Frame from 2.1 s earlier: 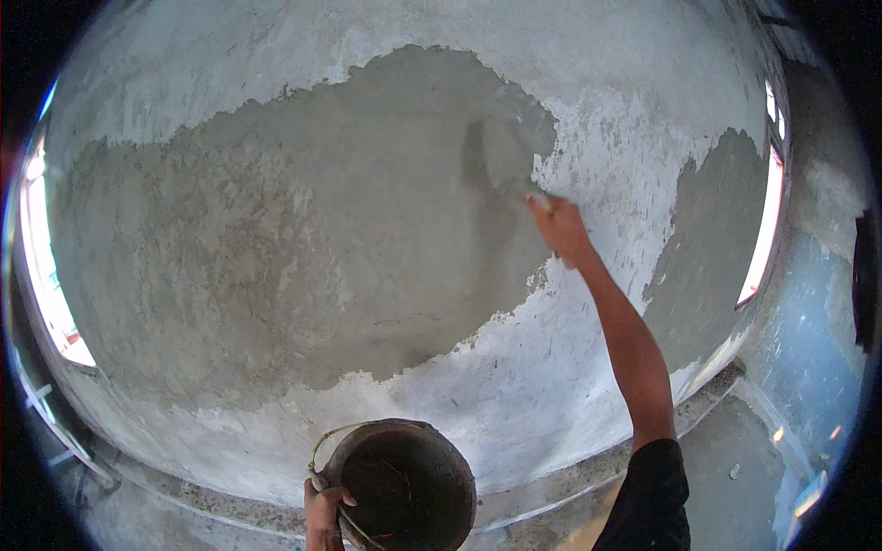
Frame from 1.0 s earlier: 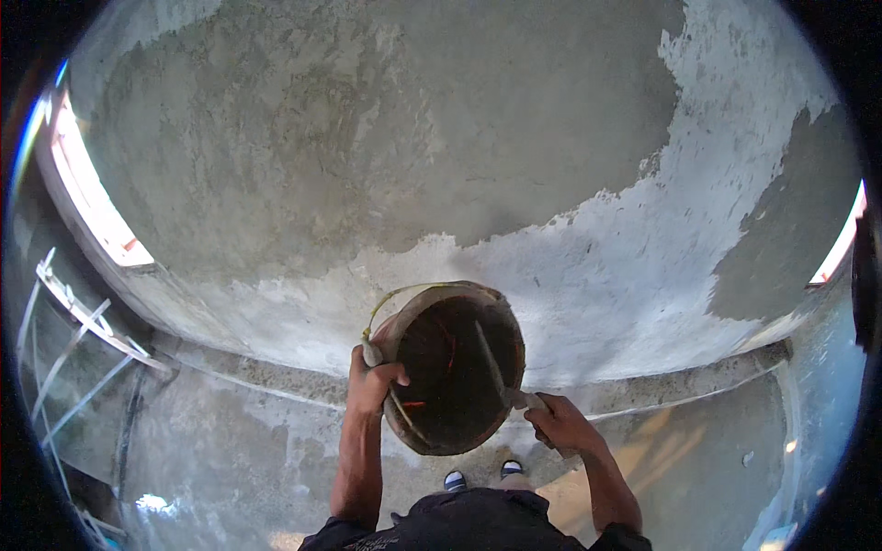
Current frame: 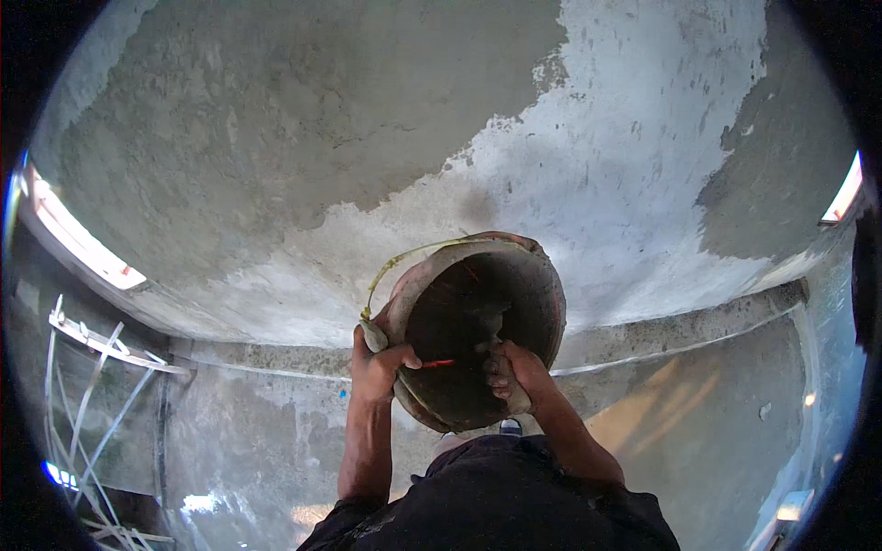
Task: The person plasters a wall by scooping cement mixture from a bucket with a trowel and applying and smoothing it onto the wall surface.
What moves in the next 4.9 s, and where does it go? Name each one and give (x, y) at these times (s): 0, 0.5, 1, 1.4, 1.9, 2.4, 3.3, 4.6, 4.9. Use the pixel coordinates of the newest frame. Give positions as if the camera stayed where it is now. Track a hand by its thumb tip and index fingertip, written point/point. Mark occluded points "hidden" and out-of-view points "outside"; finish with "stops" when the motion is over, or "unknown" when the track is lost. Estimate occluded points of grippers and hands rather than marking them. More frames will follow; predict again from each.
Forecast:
dark cement bucket: (471, 332) (495, 324) (484, 330) (477, 333) (480, 324) (483, 330) (479, 323) (452, 277) (446, 282)
pointed metal trowel: (491, 325) (495, 306) (475, 319) (451, 334) (476, 324) (446, 337) (473, 343) outside outside
left hand: (411, 358)/(401, 306) (439, 346)/(432, 297) (424, 342)/(411, 309) (415, 340)/(401, 303) (409, 335)/(398, 295) (411, 342)/(400, 300) (401, 328)/(397, 296) (378, 279)/(373, 260) (370, 282)/(371, 259)
right hand: (500, 344)/(482, 350) (505, 329)/(489, 340) (493, 343)/(484, 337) (480, 356)/(473, 337) (507, 351)/(503, 350) (476, 361)/(472, 354) (514, 377)/(499, 371) (588, 39)/(581, 37) (572, 31)/(588, 19)

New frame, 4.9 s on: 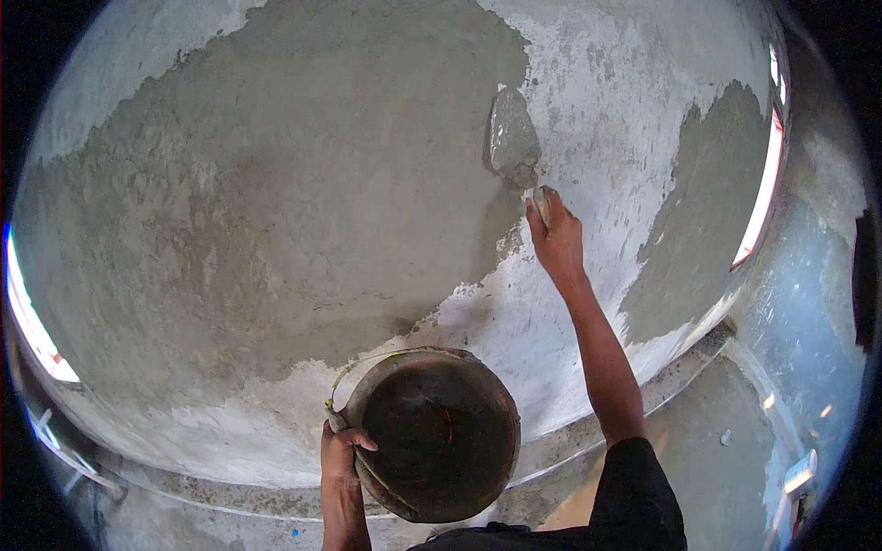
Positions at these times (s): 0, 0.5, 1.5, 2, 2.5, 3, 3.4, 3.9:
dark cement bucket: (433, 434) (434, 436) (439, 438) (442, 438) (448, 438) (453, 441) (457, 441) (467, 442)
pointed metal trowel: (517, 149) (524, 139) (511, 172) (498, 205) (524, 137) (523, 105) (528, 166) (518, 205)
left hand: (363, 441)/(356, 419) (369, 443)/(356, 423) (377, 443)/(366, 424) (377, 445)/(366, 427) (385, 444)/(375, 424) (386, 446)/(381, 432) (393, 448)/(383, 430) (404, 449)/(392, 430)
right hand: (533, 209)/(544, 195) (545, 192)/(552, 187) (547, 223)/(549, 213) (535, 242)/(541, 230) (551, 194)/(560, 183) (567, 147)/(573, 141) (573, 202)/(578, 199) (559, 233)/(574, 230)

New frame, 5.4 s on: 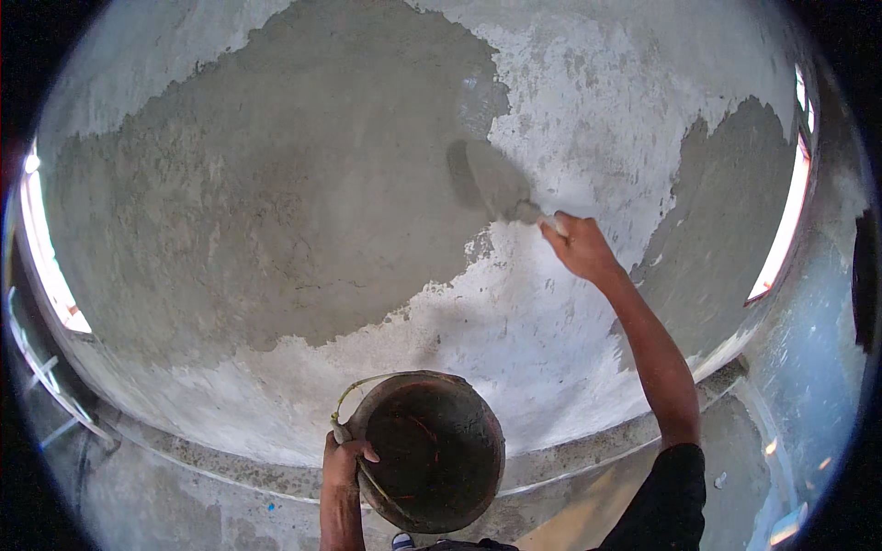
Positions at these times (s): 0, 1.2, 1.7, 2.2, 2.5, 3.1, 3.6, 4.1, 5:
dark cement bucket: (427, 452) (423, 456) (422, 452) (375, 438) (343, 446) (314, 447) (317, 447) (334, 445) (360, 439)
pointed metal trowel: (504, 190) (494, 272) (511, 409) (433, 459) (376, 469) (315, 459) (298, 451) (314, 449) (348, 452)
left hand: (367, 452)/(358, 432) (365, 461)/(351, 444) (376, 455)/(369, 444) (326, 449)/(309, 424) (292, 455)/(283, 421) (268, 454)/(272, 414) (262, 448)/(265, 411) (271, 443)/(274, 410) (295, 438)/(296, 409)
right hand: (540, 228)/(558, 231) (525, 307)/(539, 307) (518, 455)/(522, 457) (463, 495)/(466, 488) (396, 487)/(393, 494) (327, 477)/(326, 488) (317, 481)/(311, 485) (337, 473)/(330, 479) (373, 476)/(363, 480)

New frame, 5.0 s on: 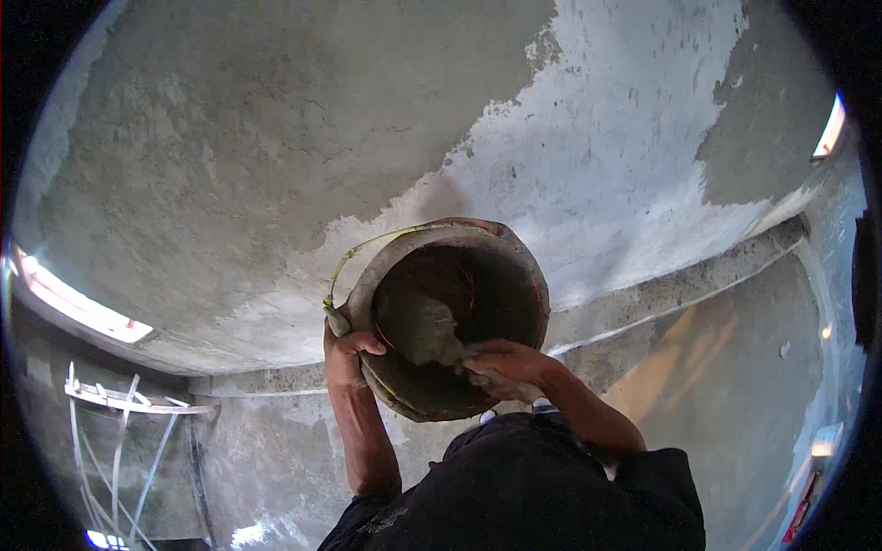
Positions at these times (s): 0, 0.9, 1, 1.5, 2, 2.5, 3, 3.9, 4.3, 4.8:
dark cement bucket: (446, 318) (486, 308) (489, 312) (470, 307) (458, 310) (460, 319) (460, 319) (461, 332) stops
pointed metal trowel: (436, 337) (635, 62) (637, 38) (630, 40) (588, 106) (544, 104) (563, 82) (531, 129) (561, 95) (538, 136)
left hand: (371, 343)/(364, 306) (411, 334)/(402, 310) (415, 336)/(405, 311) (399, 332)/(386, 309) (387, 336)/(374, 315) (388, 342)/(376, 318) (389, 344)/(378, 321) (391, 353)/(380, 331) stops
right hand: (470, 360)/(459, 366) (654, 142)/(626, 139) (658, 115)/(634, 120) (668, 96)/(642, 105) (622, 145)/(607, 164) (558, 158)/(570, 154) (585, 128)/(596, 140) (567, 165)/(581, 161) (587, 140)/(601, 151) (568, 174)/(581, 175)

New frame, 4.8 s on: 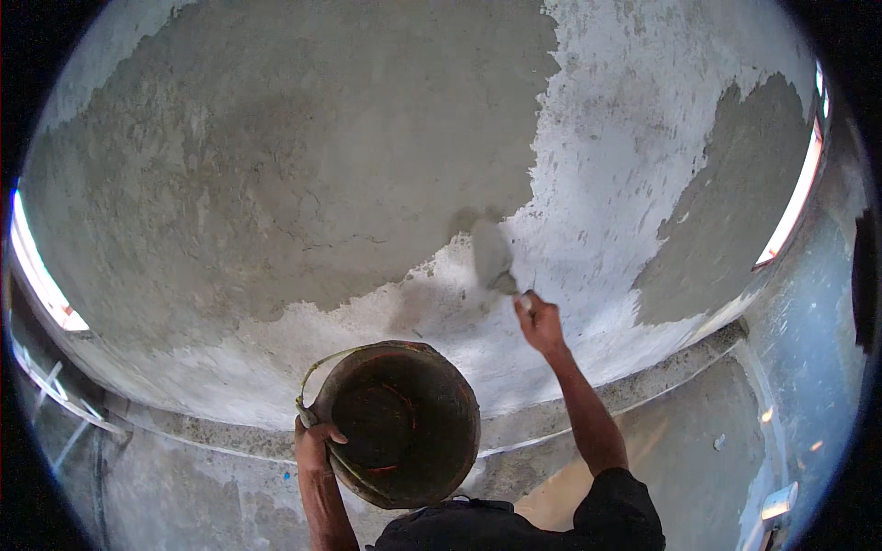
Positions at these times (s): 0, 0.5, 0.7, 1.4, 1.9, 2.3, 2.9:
dark cement bucket: (397, 424) (398, 425) (401, 424) (411, 421) (407, 429) (414, 429) (420, 435)
pointed metal trowel: (495, 264) (488, 285) (534, 219) (534, 206) (519, 240) (486, 285) (473, 293)
left hand: (333, 435)/(322, 413) (334, 433)/(325, 412) (337, 432)/(327, 410) (346, 428)/(338, 407) (345, 439)/(334, 417) (349, 440)/(338, 420) (359, 451)/(346, 431)
right hand: (514, 302)/(526, 303) (512, 317)/(524, 314) (543, 270)/(553, 272) (537, 258)/(551, 259) (530, 285)/(543, 283) (510, 318)/(524, 311) (500, 323)/(513, 316)

